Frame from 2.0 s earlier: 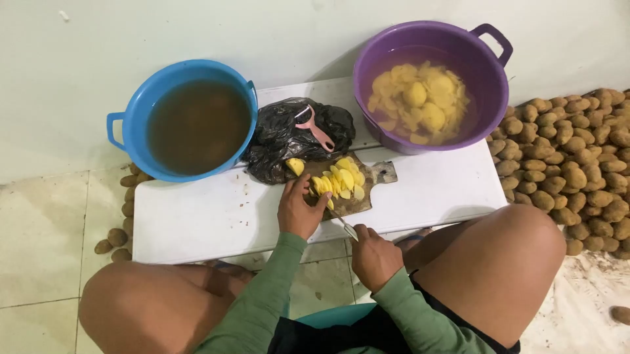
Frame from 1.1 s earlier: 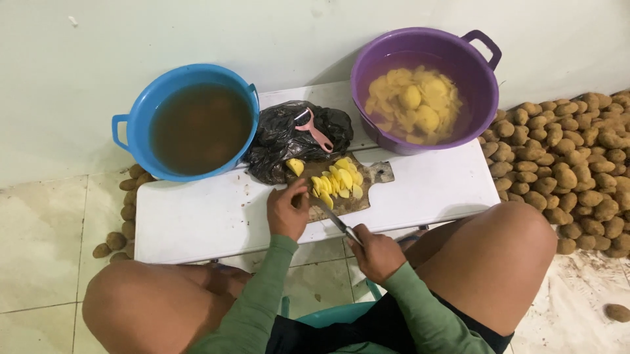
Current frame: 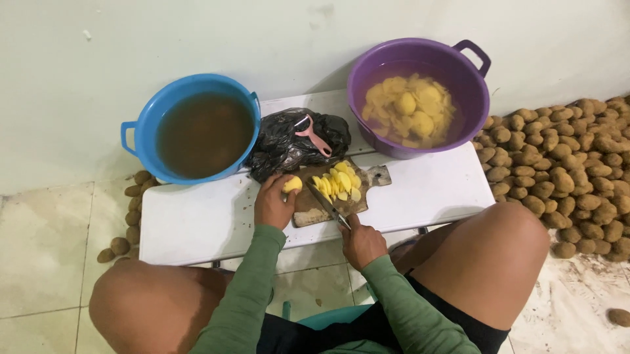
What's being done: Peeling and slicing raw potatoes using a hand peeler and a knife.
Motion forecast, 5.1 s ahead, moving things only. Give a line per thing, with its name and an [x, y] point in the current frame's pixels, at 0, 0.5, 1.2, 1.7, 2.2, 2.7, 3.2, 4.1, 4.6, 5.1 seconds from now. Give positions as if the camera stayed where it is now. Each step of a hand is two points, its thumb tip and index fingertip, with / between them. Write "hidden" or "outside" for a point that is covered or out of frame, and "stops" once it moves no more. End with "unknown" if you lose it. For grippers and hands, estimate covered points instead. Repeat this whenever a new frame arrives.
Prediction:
kitchen knife: [330, 207] [325, 204] [324, 203] [328, 202] [338, 212] [364, 218] [361, 216] [318, 204] stops
peeled potato half: [291, 185] [303, 200] stops
left hand: [295, 191]/[291, 177] [307, 208]/[303, 192] [309, 206]/[305, 192] stops
right hand: [342, 229]/[348, 226] [333, 225]/[341, 226] [332, 228]/[337, 222] [334, 224]/[337, 215] [345, 228]/[352, 225] [379, 227]/[383, 225] [376, 223]/[378, 224] [331, 228]/[329, 210] [325, 229]/[328, 218] [324, 227]/[331, 230]

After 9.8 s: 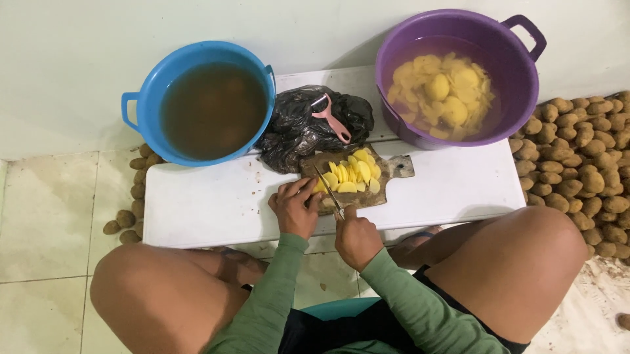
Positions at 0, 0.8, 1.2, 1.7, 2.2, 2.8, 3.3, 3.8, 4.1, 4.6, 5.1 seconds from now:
kitchen knife: [330, 194] [332, 194] [333, 192] [330, 193] [328, 192] [333, 190] [329, 191] [328, 194] [326, 191] [340, 205] [352, 190]
right hand: [338, 218]/[345, 224] [336, 214]/[344, 221] [342, 218]/[347, 225] [335, 217]/[342, 224] [332, 212]/[340, 220] [340, 216]/[346, 220] [335, 217]/[341, 221] [330, 211]/[339, 219] [331, 209]/[339, 217] [343, 221]/[350, 224] [356, 199]/[358, 214]

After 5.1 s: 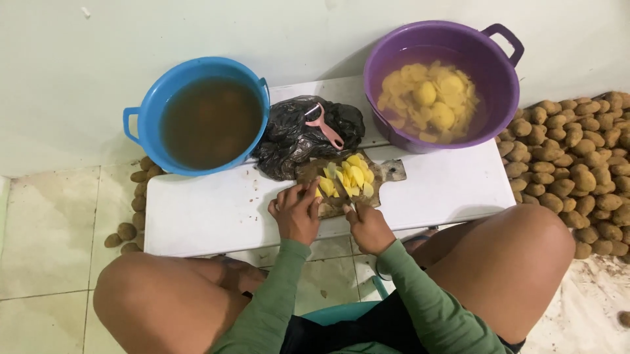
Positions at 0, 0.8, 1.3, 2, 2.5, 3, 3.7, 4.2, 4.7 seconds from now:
kitchen knife: [346, 195] [351, 200] [362, 204] [356, 214] [327, 199] [324, 203] [322, 201] [324, 204] [330, 199]
left hand: [318, 198]/[317, 181] [324, 198]/[329, 177] [333, 199]/[338, 183] [319, 192]/[318, 175] [314, 201]/[310, 189] stops
right hand: [351, 203]/[353, 218] [356, 220]/[363, 227] [361, 220]/[371, 214] [356, 224]/[358, 212] [337, 222]/[338, 218] [330, 225]/[335, 221] [326, 217]/[335, 224] [328, 219]/[336, 227] [337, 222]/[345, 228]

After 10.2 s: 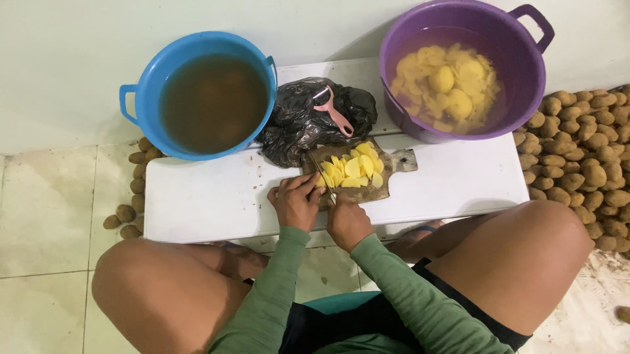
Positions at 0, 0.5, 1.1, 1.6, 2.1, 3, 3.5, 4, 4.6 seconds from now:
right hand: [330, 202]/[338, 210] [341, 215]/[348, 221] [338, 212]/[342, 220] [330, 204]/[339, 212] [343, 213]/[349, 222] [335, 212]/[342, 219] [333, 207]/[341, 214] [343, 214]/[350, 220] [334, 211]/[341, 220]

